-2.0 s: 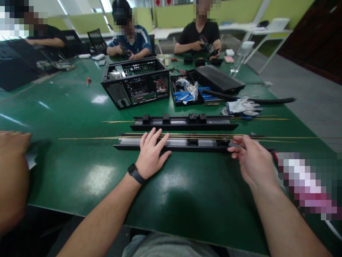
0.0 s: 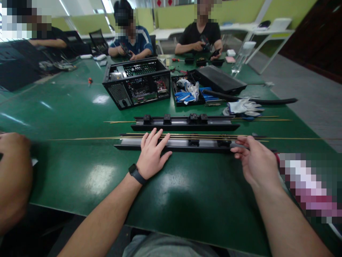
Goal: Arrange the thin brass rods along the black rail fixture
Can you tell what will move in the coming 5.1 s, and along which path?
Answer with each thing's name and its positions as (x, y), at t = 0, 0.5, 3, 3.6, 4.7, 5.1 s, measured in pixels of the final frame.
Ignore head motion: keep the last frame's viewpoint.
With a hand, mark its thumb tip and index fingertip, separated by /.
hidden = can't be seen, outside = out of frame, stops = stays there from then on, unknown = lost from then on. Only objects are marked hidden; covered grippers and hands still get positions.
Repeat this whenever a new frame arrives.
bunch of thin brass rods: (193, 136) (193, 137) (194, 136) (197, 137) (201, 137) (200, 137)

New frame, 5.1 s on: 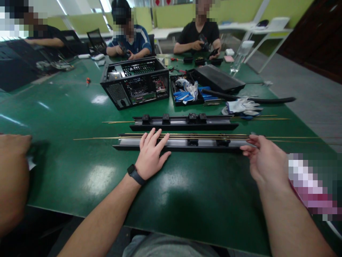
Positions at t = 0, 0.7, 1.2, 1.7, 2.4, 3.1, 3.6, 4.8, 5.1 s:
right hand: (252, 130)/(249, 137) (245, 131)/(241, 137) (252, 132)/(248, 136) (251, 131)/(248, 137) (251, 131)/(248, 137) (236, 133)/(234, 138) (241, 132)/(241, 137) (246, 132)/(244, 137) (245, 132)/(241, 137)

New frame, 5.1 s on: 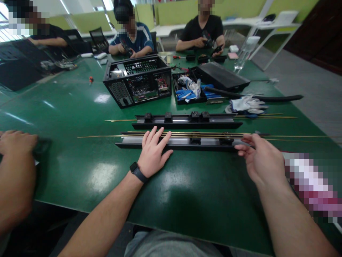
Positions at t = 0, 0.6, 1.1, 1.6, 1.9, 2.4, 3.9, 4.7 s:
bunch of thin brass rods: (201, 134) (200, 134) (199, 134) (198, 134) (197, 135) (196, 134) (188, 135) (197, 134)

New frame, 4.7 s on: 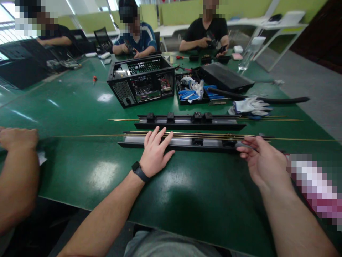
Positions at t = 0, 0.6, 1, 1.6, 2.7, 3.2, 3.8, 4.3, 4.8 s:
right hand: (251, 133)/(245, 138) (247, 132)/(242, 139) (249, 131)/(243, 138) (252, 133)/(248, 137) (252, 133)/(251, 138) (254, 134)/(251, 138) (256, 134)/(255, 138) (255, 135)/(251, 138) (257, 134)/(255, 137)

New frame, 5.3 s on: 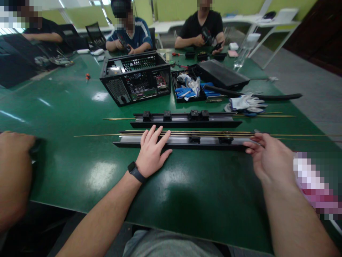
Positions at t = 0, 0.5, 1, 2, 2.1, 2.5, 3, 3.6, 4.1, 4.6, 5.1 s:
right hand: (255, 129)/(255, 135) (253, 130)/(251, 135) (249, 128)/(246, 134) (251, 131)/(247, 135) (253, 131)/(250, 135) (253, 129)/(252, 135) (252, 130)/(251, 135) (247, 131)/(244, 135) (243, 131)/(242, 135) (239, 132)/(238, 135) (245, 130)/(244, 134)

